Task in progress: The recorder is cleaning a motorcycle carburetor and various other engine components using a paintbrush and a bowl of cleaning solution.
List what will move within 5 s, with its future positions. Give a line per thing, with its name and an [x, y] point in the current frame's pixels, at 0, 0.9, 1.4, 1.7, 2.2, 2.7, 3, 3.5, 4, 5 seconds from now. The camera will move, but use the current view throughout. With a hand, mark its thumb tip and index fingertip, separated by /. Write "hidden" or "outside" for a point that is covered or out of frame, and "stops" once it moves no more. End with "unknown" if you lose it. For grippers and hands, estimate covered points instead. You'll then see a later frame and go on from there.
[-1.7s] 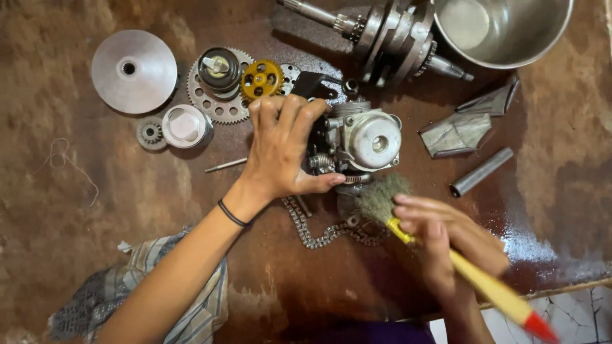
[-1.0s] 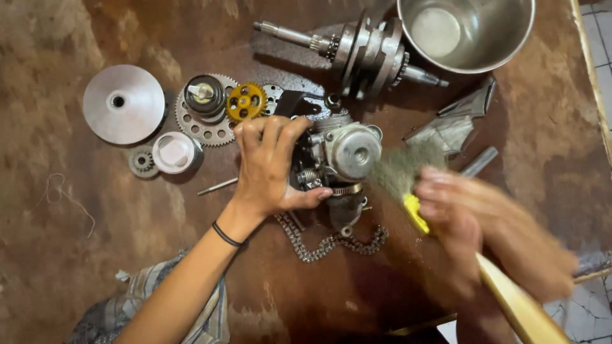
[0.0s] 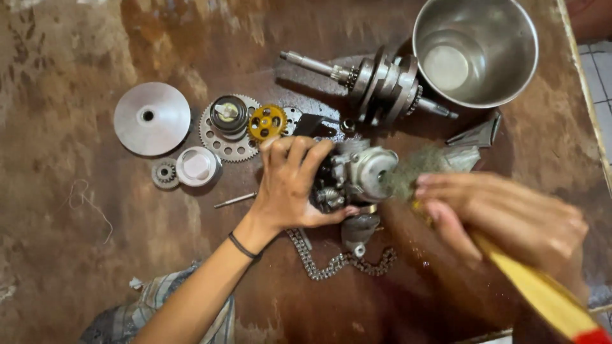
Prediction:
yellow paintbrush with red tip: [488, 248] [491, 216] [475, 151] [473, 185] [486, 181] [465, 186] [475, 188] [482, 263] [486, 267] [455, 276]
right hand: [438, 193]/[433, 197] [409, 192]/[407, 198] [395, 132]/[395, 140] [386, 116]/[386, 130] [390, 158]/[390, 156] [381, 178]/[382, 185] [392, 143]/[393, 145] [436, 195]/[448, 205] [416, 210]/[433, 218] [403, 254]/[422, 232]

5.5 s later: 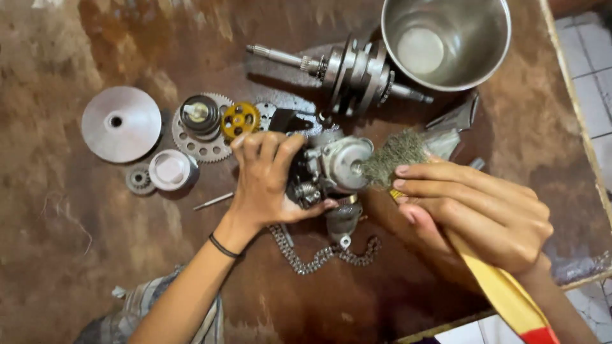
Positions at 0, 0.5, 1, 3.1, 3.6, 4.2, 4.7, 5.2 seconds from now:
yellow paintbrush with red tip: [464, 248] [447, 249] [456, 244] [510, 16] [464, 212] [437, 269] [437, 249] [432, 239]
right hand: [398, 198]/[403, 202] [393, 185]/[395, 195] [405, 220]/[392, 207] outside/[490, 10] [404, 168]/[388, 169] [402, 212]/[391, 212] [405, 202]/[383, 209] [408, 195]/[388, 196]

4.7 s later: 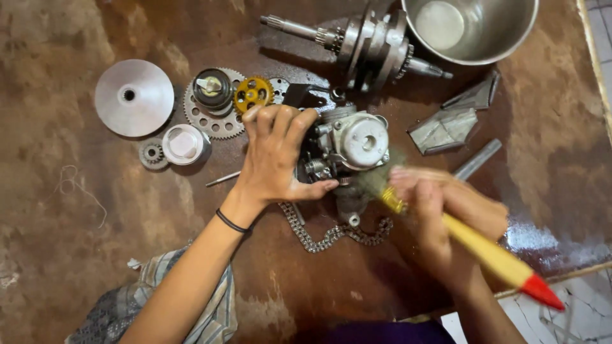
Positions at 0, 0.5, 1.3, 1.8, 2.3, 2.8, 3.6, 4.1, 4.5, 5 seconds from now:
yellow paintbrush with red tip: [454, 229] [449, 219] [421, 239] [439, 240] [466, 226] [436, 233] [408, 241] [407, 244] [409, 242] [440, 196]
silver motorcycle carburetor: [346, 151] [349, 149] [349, 143] [350, 144] [347, 145] [349, 144] [350, 143] [351, 139] [355, 140] [359, 133]
left hand: [339, 185]/[311, 114] [340, 183]/[310, 114] [343, 186]/[311, 115] [344, 188]/[311, 116] [342, 187]/[310, 118] [342, 185]/[309, 112] [346, 184]/[311, 119] [350, 185]/[314, 117] [346, 191]/[317, 118] [319, 157]/[323, 106]
right hand: [423, 180]/[398, 188] [426, 173]/[404, 175] [404, 192]/[386, 196] [436, 205]/[414, 199] [452, 183]/[425, 190] [419, 197]/[402, 198] [396, 186]/[383, 189] [361, 220]/[367, 209] [359, 227]/[364, 207] [410, 185]/[413, 154]

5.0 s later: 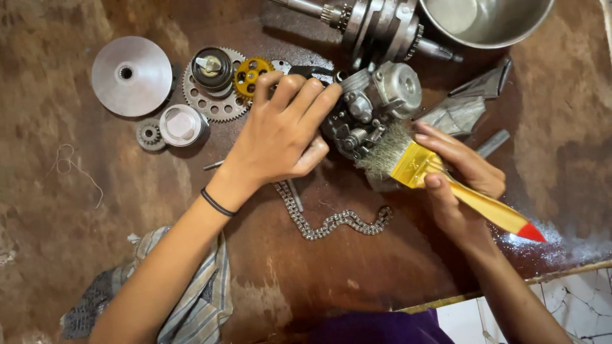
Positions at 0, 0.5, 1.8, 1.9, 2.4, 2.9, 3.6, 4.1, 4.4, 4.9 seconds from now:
yellow paintbrush with red tip: [449, 186] [449, 189] [462, 173] [443, 200] [456, 184] [460, 197] [509, 142] [470, 160] [462, 176] [453, 183]
silver motorcycle carburetor: [368, 117] [362, 130] [367, 121] [362, 120] [364, 135] [360, 148] [362, 149] [359, 147] [359, 144] [363, 143]
left hand: [324, 141]/[331, 86] [310, 130]/[335, 103] [353, 115]/[345, 76] [352, 115]/[346, 81] [352, 120]/[354, 89] [349, 134]/[357, 102] [354, 138]/[361, 89] [353, 138]/[364, 91] [353, 134]/[366, 89] [333, 110]/[361, 92]
right hand: [419, 174]/[423, 141] [442, 175]/[420, 145] [442, 146]/[429, 141] [438, 162]/[422, 156] [433, 160]/[421, 148] [452, 169]/[419, 163] [536, 136]/[476, 124] [436, 127]/[425, 122] [422, 150]/[412, 134] [400, 147]/[406, 134]

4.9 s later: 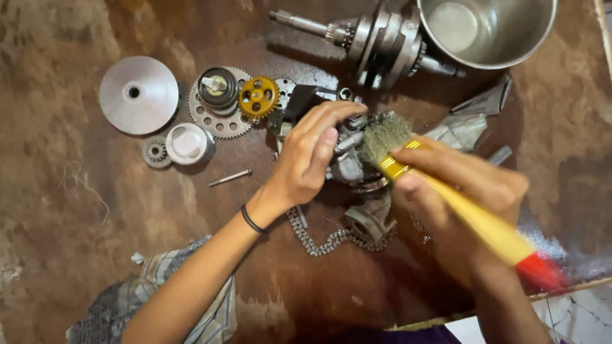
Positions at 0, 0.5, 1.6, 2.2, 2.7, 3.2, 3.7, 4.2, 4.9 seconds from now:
yellow paintbrush with red tip: [454, 203] [474, 202] [475, 196] [480, 177] [495, 171] [482, 172] [459, 215] [439, 221] [485, 172]
left hand: [331, 130]/[358, 109] [331, 138]/[364, 111] [355, 187]/[343, 117] [358, 186]/[347, 118] [357, 185]/[348, 117] [358, 184]/[348, 117] [349, 189]/[353, 115] [352, 189]/[350, 117] [358, 185]/[355, 116]
right hand: [399, 167]/[405, 152] [432, 165]/[422, 150] [420, 157]/[417, 147] [417, 138]/[414, 130] [441, 129]/[431, 126] [426, 132]/[423, 125] [389, 183]/[397, 163] [384, 172]/[391, 164] [426, 143]/[427, 132]

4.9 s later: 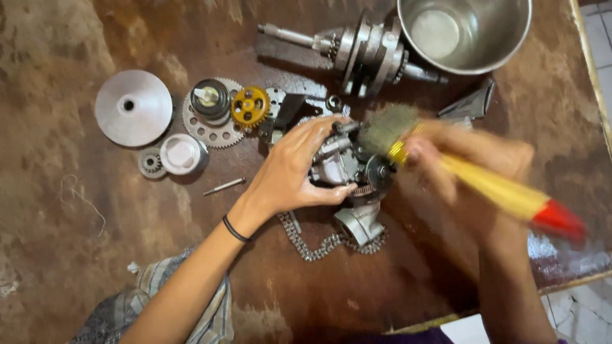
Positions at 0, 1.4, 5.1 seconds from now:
yellow paintbrush with red tip: [464, 172] [472, 248] hidden
right hand: [408, 146]/[409, 135] [429, 218]/[424, 210] unknown

